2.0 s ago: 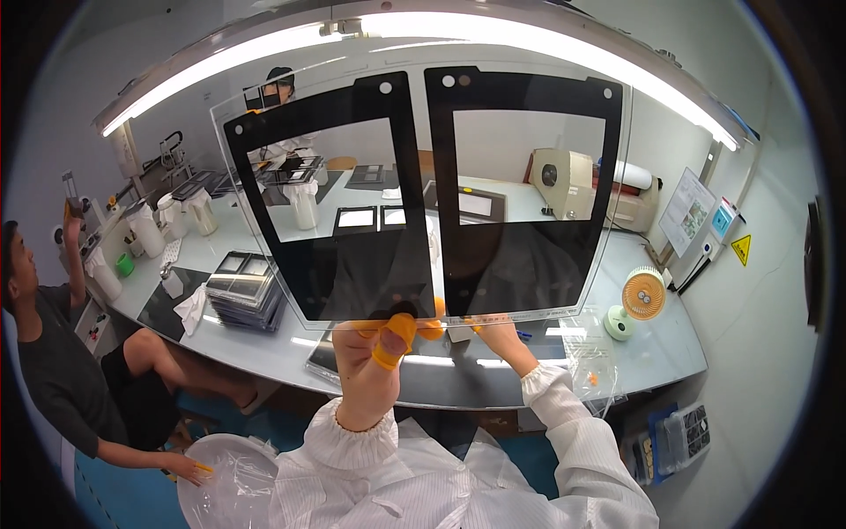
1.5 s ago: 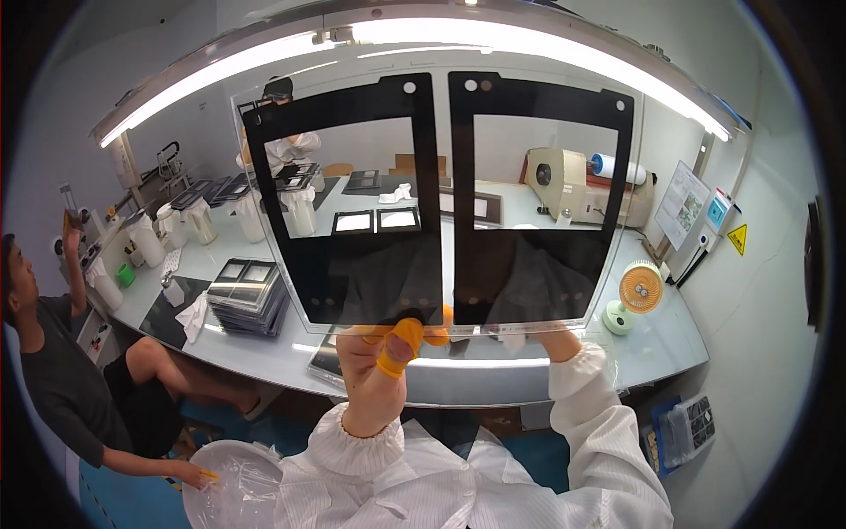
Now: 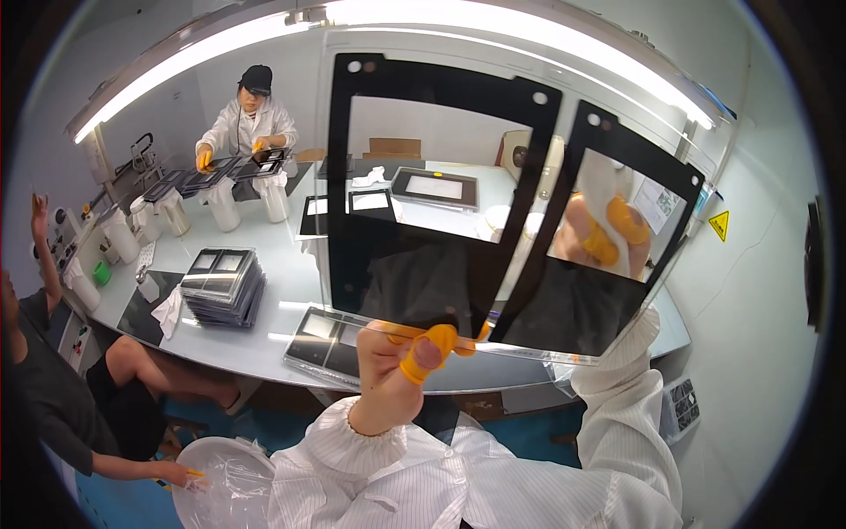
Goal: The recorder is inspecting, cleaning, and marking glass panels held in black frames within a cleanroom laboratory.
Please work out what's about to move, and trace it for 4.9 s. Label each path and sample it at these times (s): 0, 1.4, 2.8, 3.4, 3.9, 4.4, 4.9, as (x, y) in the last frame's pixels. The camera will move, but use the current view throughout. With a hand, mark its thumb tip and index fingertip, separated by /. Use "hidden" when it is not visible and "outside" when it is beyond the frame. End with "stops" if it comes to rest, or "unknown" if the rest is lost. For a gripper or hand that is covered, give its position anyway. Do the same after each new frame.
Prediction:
black-framed glass panel: (529, 218) (538, 252) (508, 248) (496, 245) (474, 222) (454, 216) (401, 232)
white wiping cloth: (611, 212) (635, 259) (593, 247) (605, 243) (660, 204) (605, 228) (499, 333)
left hand: (426, 357)/(449, 334) (442, 385)/(446, 377) (423, 363)/(435, 351) (416, 368)/(390, 348) (426, 329)/(424, 320) (414, 317)/(406, 305) (329, 296)/(334, 287)
right hand: (636, 214)/(596, 187) (642, 212)/(646, 227) (601, 210)/(600, 234) (626, 184)/(605, 160) (644, 209)/(666, 176) (608, 201)/(606, 181) (471, 334)/(463, 319)

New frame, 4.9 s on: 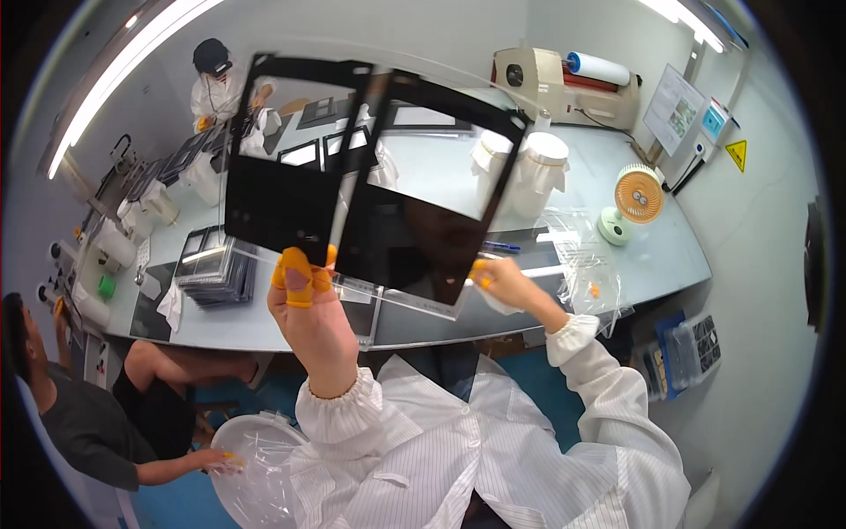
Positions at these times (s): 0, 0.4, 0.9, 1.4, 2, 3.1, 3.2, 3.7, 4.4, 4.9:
black-framed glass panel: (364, 179) (330, 138) (382, 112) (409, 147) (483, 209) (335, 160) (367, 174) (300, 251) (266, 280) (291, 182)
black-framed glass panel: (324, 152) (324, 152) (324, 152) (324, 152) (324, 152) (324, 152) (324, 152) (324, 152) (316, 159) (306, 121)
white wiping cloth: (500, 298) (442, 300) stops
blue marker with red cap: (500, 246) (485, 242) (478, 260) (432, 294) (438, 194) (398, 289) (410, 296) (479, 261) (474, 266) (474, 266)
left hand: (285, 276)/(296, 260) (319, 275)/(345, 245) (363, 255)/(386, 230) (377, 263)/(408, 248) (427, 309)/(450, 300) (322, 259)/(354, 256) (352, 264)/(379, 261) (297, 314)/(307, 305) (255, 331)/(264, 324) (286, 214)/(296, 213)
right hand: (477, 277)/(466, 261) (482, 248)/(481, 237) (478, 267)/(472, 259) (433, 304)/(429, 290) (439, 208)/(434, 181) (416, 304)/(406, 283) (415, 306)/(408, 283) (484, 247)/(482, 233) (389, 160)/(383, 171) (392, 145)/(382, 152)

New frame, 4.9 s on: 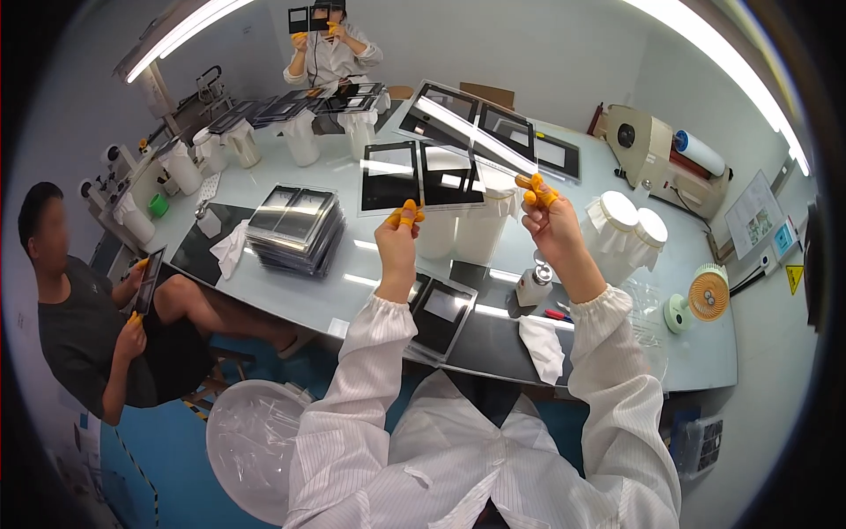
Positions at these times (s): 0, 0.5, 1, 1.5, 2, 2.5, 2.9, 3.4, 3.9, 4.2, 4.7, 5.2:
black-framed glass panel: (420, 176) (429, 182) (436, 181) (438, 184) stops
black-framed glass panel: (473, 126) (436, 163) (438, 167) stops
left hand: (407, 207)/(416, 209) (426, 202)/(435, 203) (427, 205)/(437, 204) (421, 202)/(432, 202) (438, 382)/(407, 284) (522, 447)/(532, 422) (471, 404)/(489, 385) (458, 371)/(454, 336) (444, 365)/(447, 345) (443, 363)/(446, 341) (433, 376)/(440, 351) (411, 362)/(424, 346)
right hand: (543, 182)/(530, 184) (499, 200)/(488, 208) (505, 195)/(491, 208) (489, 304)/(490, 286) (502, 420)/(511, 392) (500, 424)/(511, 411) (495, 427)/(491, 411) (502, 413)/(497, 391) (502, 401)/(489, 371) (502, 420)/(495, 400) (515, 444)/(517, 435) (524, 449)/(528, 440)

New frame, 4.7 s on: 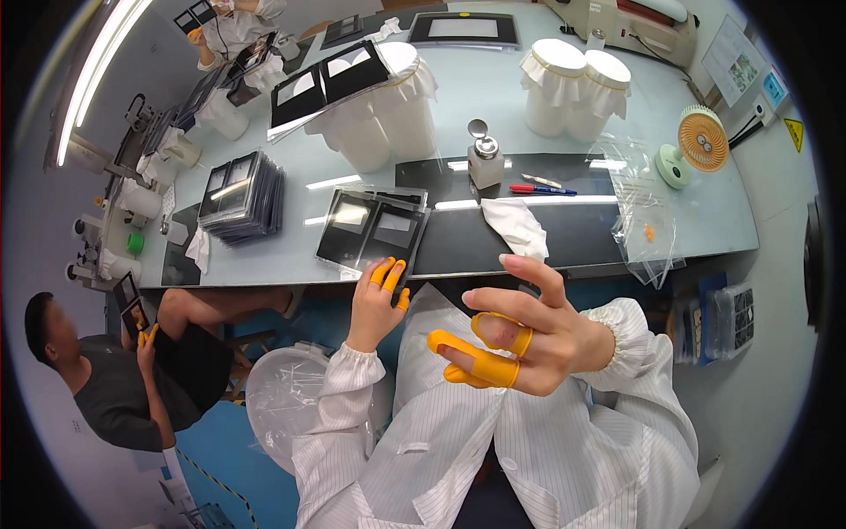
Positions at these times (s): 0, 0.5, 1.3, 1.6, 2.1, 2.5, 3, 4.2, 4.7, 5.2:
black-framed glass panel: (371, 231) (365, 235) (485, 304) (485, 321) (492, 312) (493, 307) (504, 314) (471, 287) (413, 258) (438, 266)
clear protective film: hidden hidden hidden hidden hidden hidden (485, 285) (459, 273) (718, 272) (638, 205)
left hand: (404, 292)/(400, 264) (377, 284)/(381, 264) (360, 282)/(392, 249) (400, 281)/(443, 247) (420, 283)/(438, 258) (453, 300)/(469, 286) (470, 302)/(485, 288) (385, 253)/(411, 253) (324, 259)/(342, 251) (349, 262)/(377, 254)
right hand: (463, 362)/(453, 353) (465, 371)/(455, 361) (486, 256)/(476, 215) (487, 278)/(473, 229) (494, 271)/(484, 223) (484, 261)/(478, 217) (478, 269)/(466, 258) (496, 302)/(490, 298) (722, 195)/(715, 195) (645, 185)/(643, 168)

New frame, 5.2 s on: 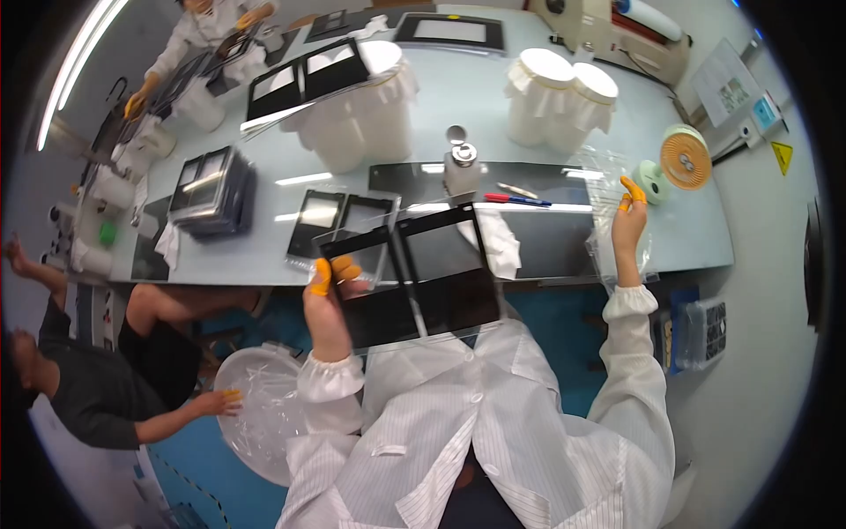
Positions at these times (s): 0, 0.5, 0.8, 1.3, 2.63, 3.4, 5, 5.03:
black-framed glass panel: (407, 278) (486, 298) (492, 303) (450, 264) (533, 288) (542, 278) (435, 196) (437, 198)
blue marker with red cap: (517, 200) (517, 200) (517, 200) (517, 200) (517, 200) hidden (447, 326) (447, 326)
clear protective film: (611, 218) (616, 245) stops
clear protective film: hidden hidden hidden hidden (417, 331) (500, 330) hidden hidden
left hand: (316, 270)/(344, 262) (386, 266)/(414, 256) (395, 272)/(411, 256) (329, 254)/(343, 234) (330, 290)/(352, 266) (483, 409)/(469, 365) (406, 328)/(425, 299) (407, 330)/(427, 302)
right hand: (619, 199)/(618, 182) (466, 240)/(442, 235) (456, 251)/(437, 240) (525, 251)/(505, 234) (626, 309)/(617, 296) (631, 314)/(622, 297) (455, 339)/(442, 315) (453, 340)/(441, 317)

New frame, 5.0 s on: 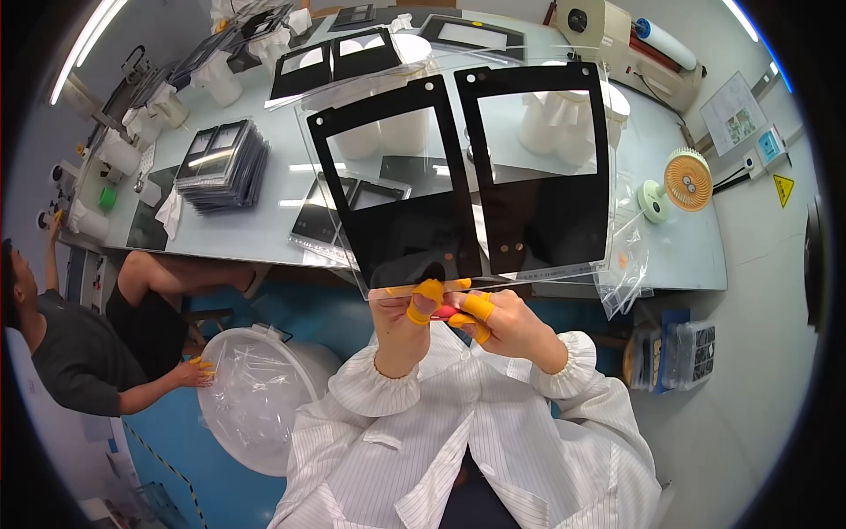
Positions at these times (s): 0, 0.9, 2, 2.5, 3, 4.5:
black-framed glass panel: (464, 180) (405, 174) (495, 203) (525, 225) (536, 240) (531, 239)
blue marker with red cap: (452, 315) (526, 240) (470, 307) (505, 228) (489, 217) (498, 226)
left hand: (421, 305)/(442, 281) (389, 276)/(405, 265) (462, 285)/(475, 278) (475, 299)/(486, 301) (484, 314)/(495, 316) (478, 317)/(492, 315)
right hand: (457, 328)/(448, 304) (519, 247)/(517, 242) (459, 314)/(455, 295) (518, 246)/(509, 225) (489, 233)/(484, 209) (525, 246)/(512, 215)

